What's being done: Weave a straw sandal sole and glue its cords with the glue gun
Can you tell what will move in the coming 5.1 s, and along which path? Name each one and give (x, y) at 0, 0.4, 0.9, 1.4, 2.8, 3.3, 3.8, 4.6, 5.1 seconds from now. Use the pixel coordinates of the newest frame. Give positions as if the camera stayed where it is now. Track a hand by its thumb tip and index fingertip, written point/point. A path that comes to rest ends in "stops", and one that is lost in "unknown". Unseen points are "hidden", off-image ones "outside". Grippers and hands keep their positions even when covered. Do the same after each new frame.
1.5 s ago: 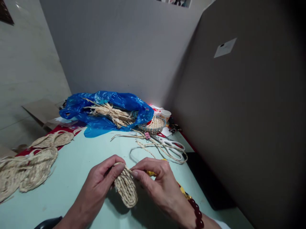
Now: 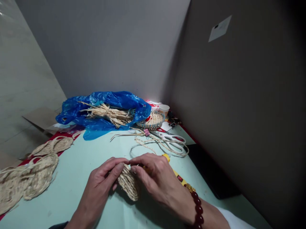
woven straw sandal sole: (128, 182) (126, 193) (129, 175) (129, 183) (123, 170) (117, 165) (114, 163) (115, 167) (131, 185)
left hand: (126, 162)/(128, 165) (129, 165)/(128, 161) (133, 168)/(137, 160) (134, 177)/(139, 169) (126, 164)/(127, 157) (121, 158)/(111, 148) (117, 158)/(108, 146) (113, 162)/(112, 155) (128, 171)/(126, 171)
right hand: (135, 167)/(127, 168) (124, 176)/(129, 176) (132, 161)/(134, 156) (129, 168)/(120, 162) (146, 151)/(138, 158) (142, 150)/(142, 164) (155, 150)/(154, 154) (137, 153)/(135, 153) (143, 146)/(145, 155)

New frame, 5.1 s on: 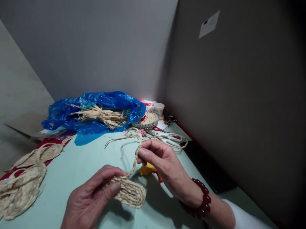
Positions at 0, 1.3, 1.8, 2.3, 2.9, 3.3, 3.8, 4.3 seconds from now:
woven straw sandal sole: (127, 191) (123, 189) (130, 196) (134, 198) (103, 166) (99, 164) (111, 172) (116, 177)
yellow hot glue gun: (151, 169) (151, 169) (151, 169) (151, 169) (158, 167) (160, 150) (161, 146) (156, 155)
left hand: (123, 177)/(122, 177) (122, 174)/(123, 173) (127, 188)/(129, 161) (127, 188)/(134, 169) (95, 160)/(95, 152) (92, 161)/(92, 150) (100, 167)/(102, 157) (104, 169)/(106, 160)
right hand: (137, 149)/(140, 158) (133, 176)/(130, 173) (128, 164)/(133, 171) (129, 167)/(131, 174) (165, 175)/(173, 174) (167, 168)/(169, 160) (164, 160)/(158, 154) (163, 169)/(160, 173)

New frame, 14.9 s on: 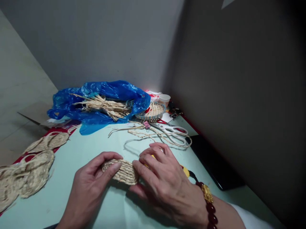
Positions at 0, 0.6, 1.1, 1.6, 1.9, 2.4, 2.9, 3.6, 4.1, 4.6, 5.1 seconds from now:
woven straw sandal sole: (120, 172) (123, 186) (125, 182) (123, 181) (122, 179) (127, 190) (113, 177) (95, 161) (96, 167) (109, 173) (111, 176)
yellow hot glue gun: (167, 163) (167, 163) (167, 163) (167, 163) (167, 163) (167, 163) (167, 163) (154, 159) (171, 131) (171, 152) (169, 154)
left hand: (122, 161)/(119, 161) (131, 174)/(130, 180) (131, 170)/(132, 178) (132, 174)/(130, 176) (130, 174)/(129, 173) (134, 181)/(131, 181) unknown
right hand: (131, 186)/(134, 171) (135, 197)/(132, 180) (136, 193)/(133, 177) (139, 187)/(135, 174) (139, 186)/(136, 170) (151, 161)/(140, 167) (153, 154)/(143, 144) (166, 162)/(172, 161) (175, 144)/(167, 149) (177, 173)/(175, 176) (175, 175)/(169, 176)

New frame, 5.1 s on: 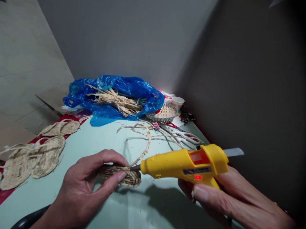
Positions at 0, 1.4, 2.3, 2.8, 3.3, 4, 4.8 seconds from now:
woven straw sandal sole: (120, 176) (122, 174) (120, 172) (119, 171) (118, 170) (116, 167) (114, 165)
yellow hot glue gun: (186, 165) (187, 165) (185, 164) (182, 164) stops
left hand: (121, 171)/(124, 167) (120, 169)/(124, 164) (120, 168)/(123, 161) (118, 166)/(121, 161) (115, 164)/(118, 160) (114, 160)/(115, 157) (117, 157)/(113, 152)
right hand: (193, 191)/(185, 190) (190, 187)/(185, 187) (189, 182)/(187, 188) (190, 182)/(185, 188) (188, 179)/(191, 188) (189, 180)/(183, 183) (192, 185)/(204, 199)

